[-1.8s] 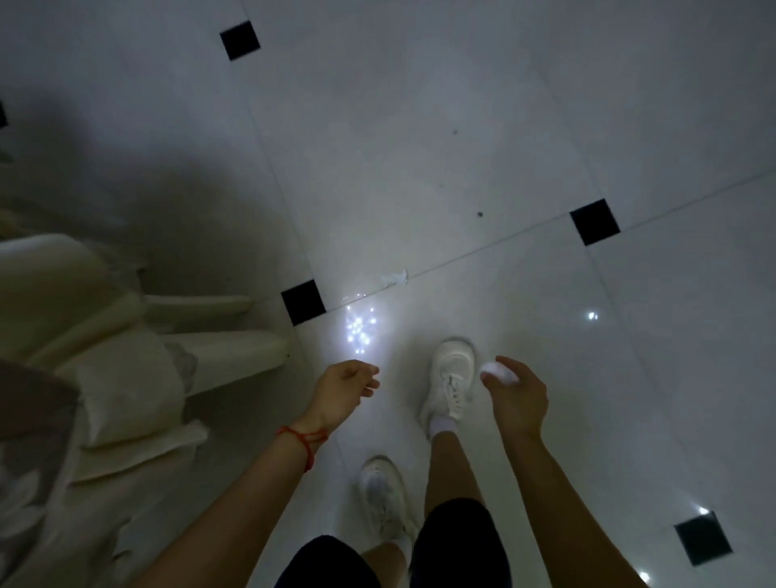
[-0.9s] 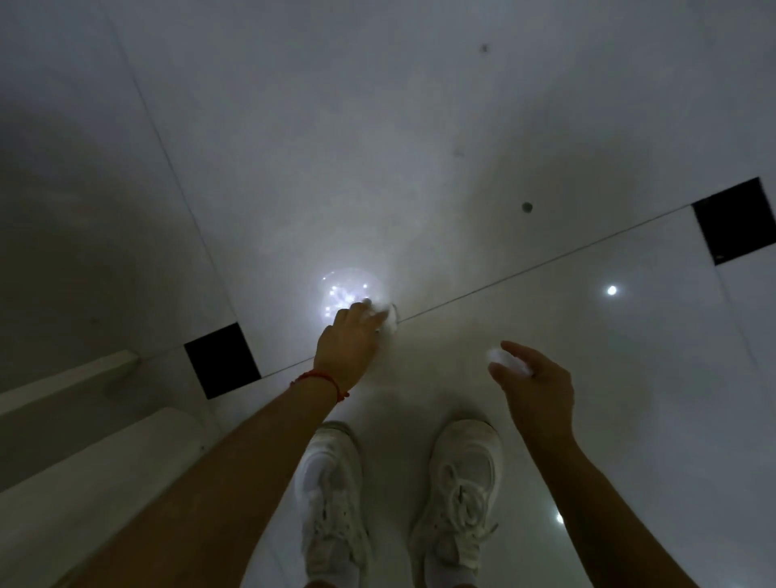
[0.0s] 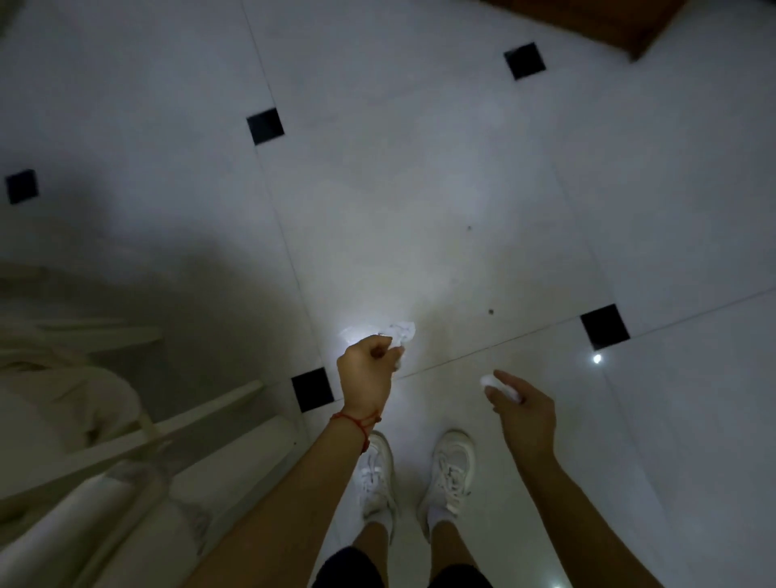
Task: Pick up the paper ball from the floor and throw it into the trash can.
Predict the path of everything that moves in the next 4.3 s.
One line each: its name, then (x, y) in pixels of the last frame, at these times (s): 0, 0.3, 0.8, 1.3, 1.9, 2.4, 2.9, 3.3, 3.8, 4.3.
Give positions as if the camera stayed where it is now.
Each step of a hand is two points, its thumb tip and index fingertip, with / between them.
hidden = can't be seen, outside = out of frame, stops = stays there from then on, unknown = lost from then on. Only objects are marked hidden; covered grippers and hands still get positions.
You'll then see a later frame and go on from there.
small folded white paper wad: (500, 387) (563, 395) (616, 578) outside hidden hidden hidden hidden hidden outside
crumpled white paper strip: (398, 335) (352, 361) outside outside hidden hidden hidden hidden hidden outside
left hand: (398, 345)/(395, 340) (353, 378)/(351, 407) outside unknown
right hand: (482, 388)/(492, 375) (538, 389)/(545, 369) outside/(545, 538) outside unknown

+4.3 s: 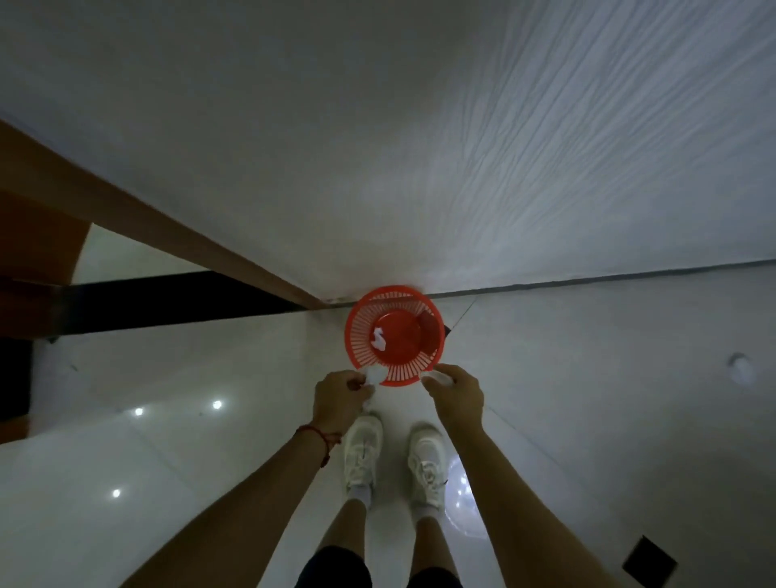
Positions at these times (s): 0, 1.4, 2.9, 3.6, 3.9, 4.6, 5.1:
large crumpled white paper: (742, 370) (742, 370) (742, 370) (742, 370) (736, 365) outside outside
left hand: (372, 386)/(370, 393) (574, 550)/(576, 552) outside outside (749, 315)/(734, 319) outside outside
right hand: (425, 376)/(426, 373) outside outside outside (731, 373)/(736, 362) outside outside

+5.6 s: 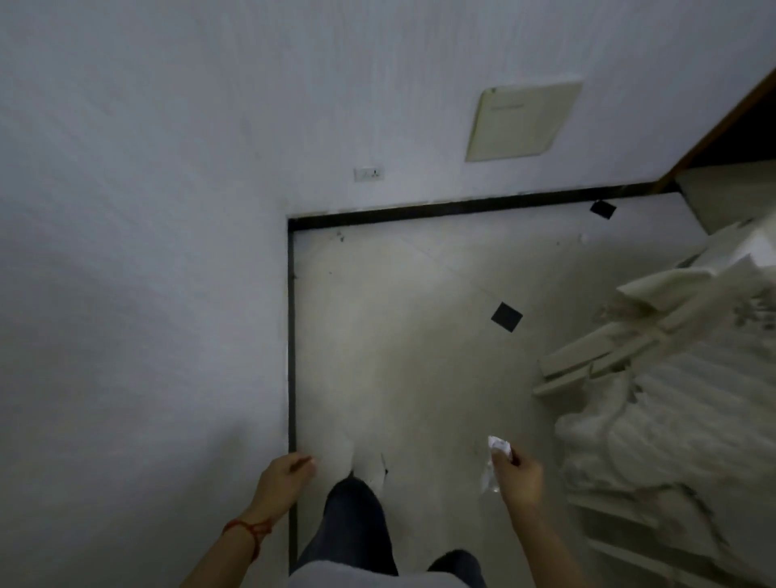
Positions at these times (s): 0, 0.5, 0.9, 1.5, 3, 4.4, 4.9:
large crumpled white paper: (496, 456) (523, 330) (555, 221) (632, 179) (626, 252) (748, 172) outside
small crumpled white paper ball: (582, 239) (582, 239) (582, 239) (582, 239) (582, 239) (738, 122) outside
left hand: (314, 463)/(320, 468) (381, 256)/(385, 261) (410, 195)/(409, 205) (557, 90)/(557, 97) (597, 223)/(595, 224) (736, 124)/(734, 123) (775, 95)/outside
right hand: (495, 450)/(489, 443) (521, 323)/(516, 326) (555, 215)/(545, 220) (632, 172)/(624, 181) (626, 250)/(623, 252) (747, 173)/(746, 170) outside

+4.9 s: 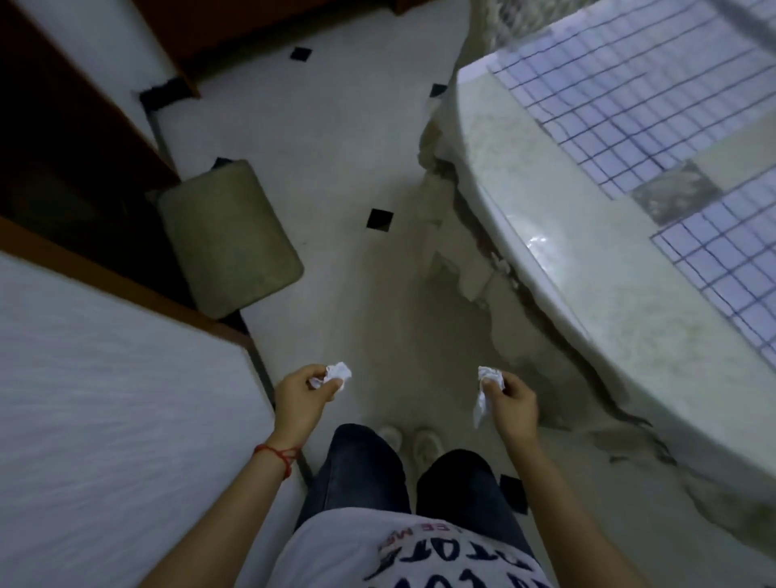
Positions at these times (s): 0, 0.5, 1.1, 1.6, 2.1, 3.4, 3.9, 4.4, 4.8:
large crumpled white paper: (487, 386) outside outside outside outside outside outside outside outside
small crumpled white paper ball: (335, 375) (474, 403) outside outside outside outside outside outside outside
left hand: (339, 378)/(336, 372) (478, 411)/(476, 411) outside outside outside outside outside outside outside
right hand: (488, 379)/(481, 375) outside outside outside outside outside outside outside outside

